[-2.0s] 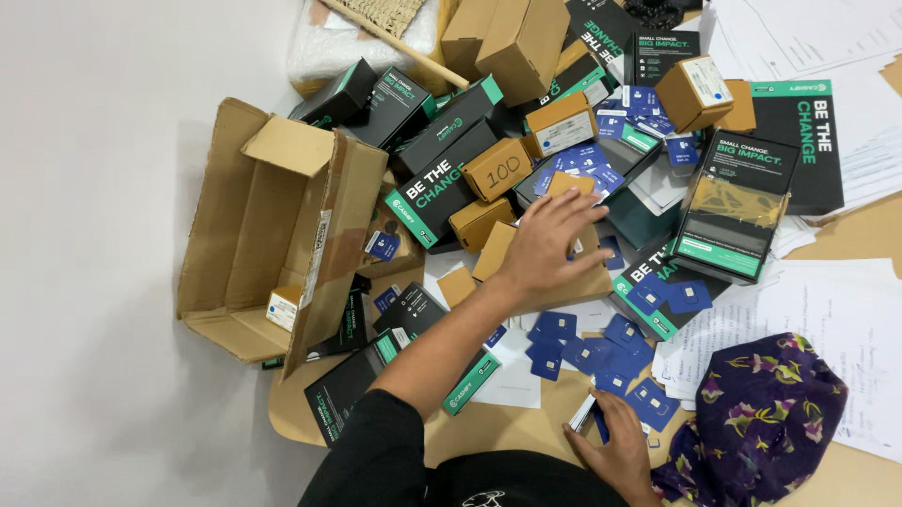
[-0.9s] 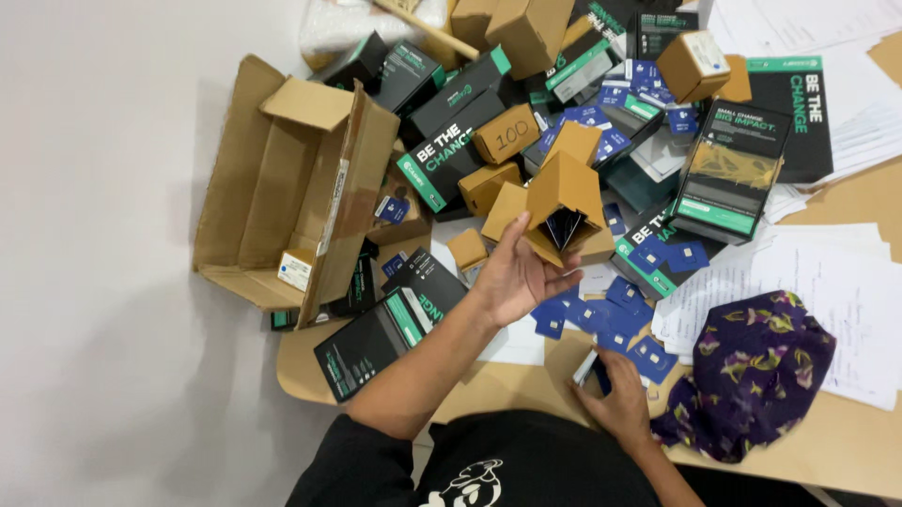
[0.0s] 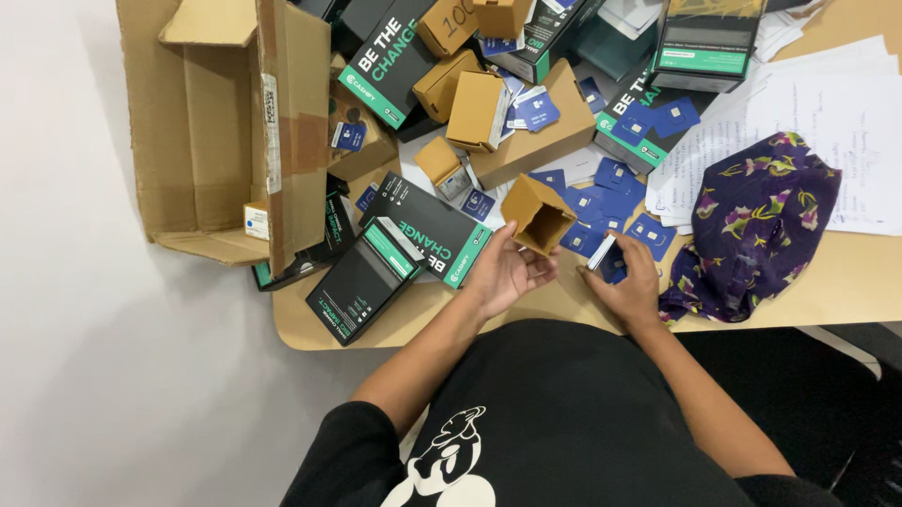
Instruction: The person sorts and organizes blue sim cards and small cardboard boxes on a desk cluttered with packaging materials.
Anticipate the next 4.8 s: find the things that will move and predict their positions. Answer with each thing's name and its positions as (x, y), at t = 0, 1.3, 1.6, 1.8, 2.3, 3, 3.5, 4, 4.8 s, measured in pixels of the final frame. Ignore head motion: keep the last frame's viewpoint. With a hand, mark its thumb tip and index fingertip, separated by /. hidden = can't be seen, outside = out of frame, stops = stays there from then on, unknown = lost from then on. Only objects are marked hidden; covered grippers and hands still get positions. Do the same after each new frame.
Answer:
small open brown cardboard box: (537, 214) (565, 292) (565, 292) (565, 283) (556, 261) stops
thick stack of blue SIM cards: (607, 258) (573, 260) (574, 256) (576, 251) (565, 257) (558, 260) stops
left hand: (510, 222)/(548, 235) (549, 247)/(549, 234) (554, 270)/(555, 252) (571, 320)/(558, 252) (564, 282)/(554, 230) stops
right hand: (583, 269)/(610, 232) (573, 285)/(565, 237) (567, 285)/(568, 235) (564, 278)/(571, 229) (571, 283)/(557, 229) (570, 282)/(547, 232) (568, 286)/(549, 234) (567, 289)/(546, 230) (553, 293)/(562, 259)

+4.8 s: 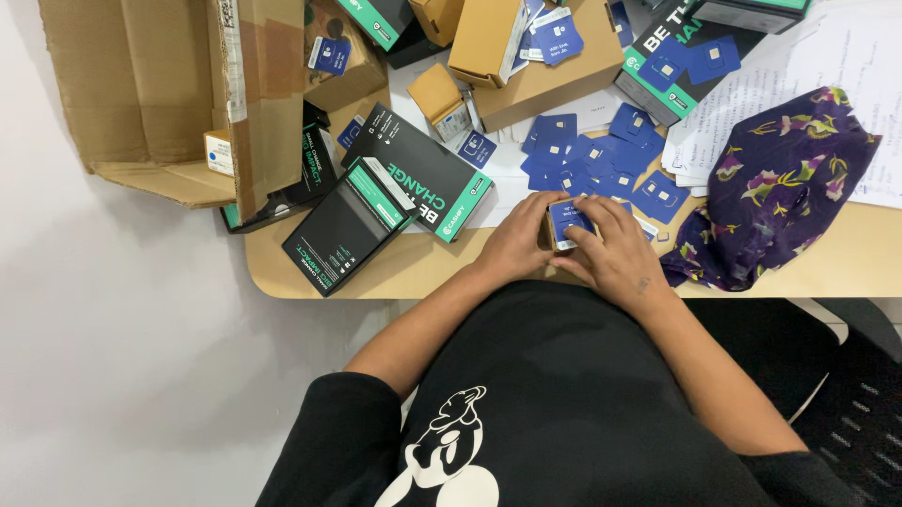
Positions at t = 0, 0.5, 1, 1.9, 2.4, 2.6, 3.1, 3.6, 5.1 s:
small open brown cardboard box: (561, 228) (568, 227) (566, 217) (564, 226) (560, 233) (573, 230) (588, 246) (589, 227) (575, 208)
thick stack of blue SIM cards: (568, 223) (570, 223) (574, 220) (575, 219) hidden hidden hidden hidden (604, 202)
left hand: (567, 254)/(564, 193) (571, 256)/(567, 194) (576, 249)/(562, 191) (563, 251)/(555, 194) (562, 261)/(561, 203) (576, 261)/(576, 202) (592, 266)/(594, 211) (595, 259)/(597, 200) (581, 234)/(570, 176)
right hand: (557, 264)/(572, 229) (563, 252)/(570, 238) (596, 238)/(621, 214) (619, 236)/(621, 218) (568, 236)/(575, 228) (579, 232)/(586, 224) (595, 232)/(596, 220) (599, 244)/(599, 233) (634, 235)/(630, 211)

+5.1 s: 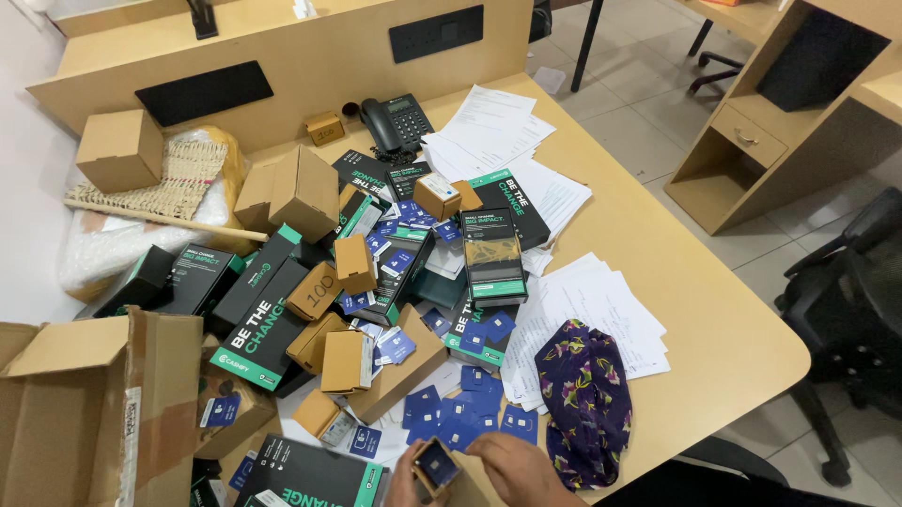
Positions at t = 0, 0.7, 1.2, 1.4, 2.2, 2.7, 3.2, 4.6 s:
small open brown cardboard box: (435, 466) (344, 446) stops
thick stack of blue SIM cards: (437, 466) (353, 448) stops
thin stack of blue SIM cards: hidden hidden hidden hidden (430, 447) (432, 451) (426, 462) (399, 474)
left hand: (453, 488)/(424, 437) (477, 506)/(486, 466) (461, 500)/(458, 459) (454, 494)/(445, 450) (428, 482)/(395, 441) (419, 462)/(419, 441) (418, 466)/(416, 439) (401, 463)/(406, 442)
right hand: (482, 477)/(471, 456) (504, 473)/(509, 427) (505, 466)/(512, 432) (507, 460)/(511, 439) (434, 462)/(446, 446) (438, 453)/(436, 439) (428, 472)/(423, 454) (441, 468)/(447, 446)

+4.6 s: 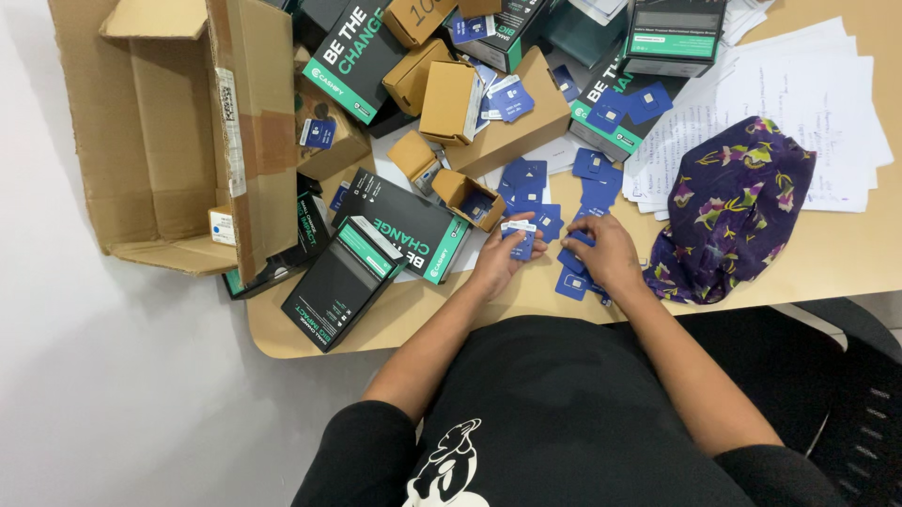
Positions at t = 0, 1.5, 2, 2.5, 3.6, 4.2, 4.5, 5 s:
thin stack of blue SIM cards: (519, 239) (521, 239) (520, 242) (519, 247) (539, 248) (541, 254) (542, 262) (533, 250)
blue SIM card: (579, 241) (553, 225) (559, 234) hidden hidden hidden hidden hidden
left hand: (523, 231)/(532, 213) (532, 244)/(538, 224) (530, 239)/(540, 224) (520, 242)/(531, 216) (522, 223)/(548, 230) (523, 248)/(538, 215) (538, 258)/(549, 259) (534, 264)/(549, 258)
right hand: (563, 246)/(575, 228) (566, 242)/(563, 227) (566, 241)/(566, 214) (538, 256)/(546, 258) (550, 265)/(545, 213) (546, 272)/(540, 233) (546, 276)/(535, 254) (545, 275)/(546, 215)

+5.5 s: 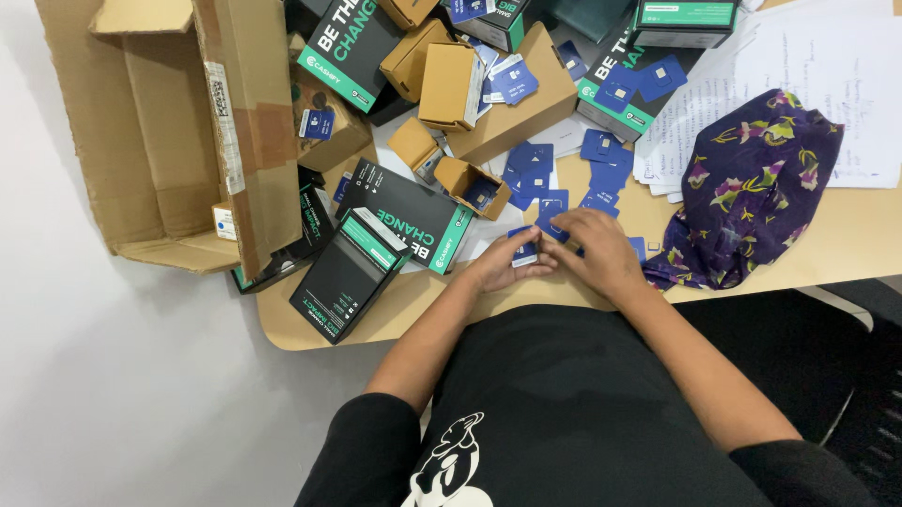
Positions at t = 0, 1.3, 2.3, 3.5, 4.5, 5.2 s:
blue SIM card: hidden hidden (595, 214) (550, 229) (566, 227) hidden
left hand: (536, 233)/(546, 239) (548, 237)/(554, 234) (525, 215)/(548, 239) (507, 211)/(523, 242) (529, 225)/(545, 238) (530, 222)/(549, 229)
right hand: (549, 262)/(551, 224) (573, 236)/(576, 219) (583, 235)/(607, 198) (546, 241)/(556, 195) (586, 239)/(581, 232) (543, 232)/(547, 221)

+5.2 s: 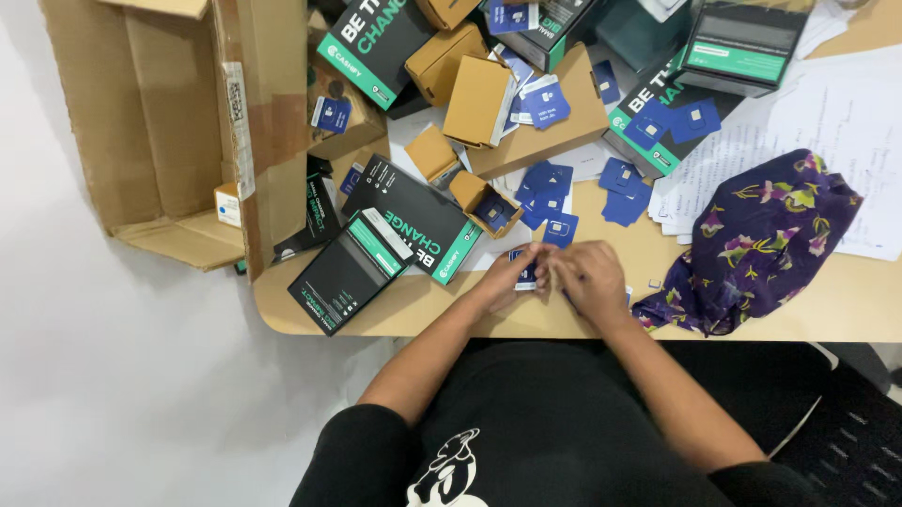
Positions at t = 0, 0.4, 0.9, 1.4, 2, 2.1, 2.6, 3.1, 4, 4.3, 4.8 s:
blue SIM card: (560, 230) (559, 225) (576, 234) (548, 245) hidden hidden hidden hidden hidden hidden hidden
blue SIM card: hidden hidden hidden hidden hidden hidden hidden hidden (568, 282) (582, 259) (564, 263)
left hand: (535, 242)/(554, 249) (527, 240)/(554, 241) (510, 227)/(550, 240) (518, 230)/(549, 249) (515, 223)/(546, 246) (520, 226)/(547, 253) (527, 226)/(555, 260) (540, 227)/(555, 252) (547, 242)/(559, 247) (536, 227)/(559, 249) (549, 256)/(559, 246)
right hand: (549, 260)/(555, 251) (557, 253)/(569, 210) (583, 238)/(591, 229) (562, 265)/(563, 258) (522, 288)/(536, 253) (520, 294)/(536, 231) (529, 293)/(539, 226) (594, 320)/(607, 263) (571, 290)/(569, 283) (599, 258)/(603, 232) (573, 273)/(575, 258)

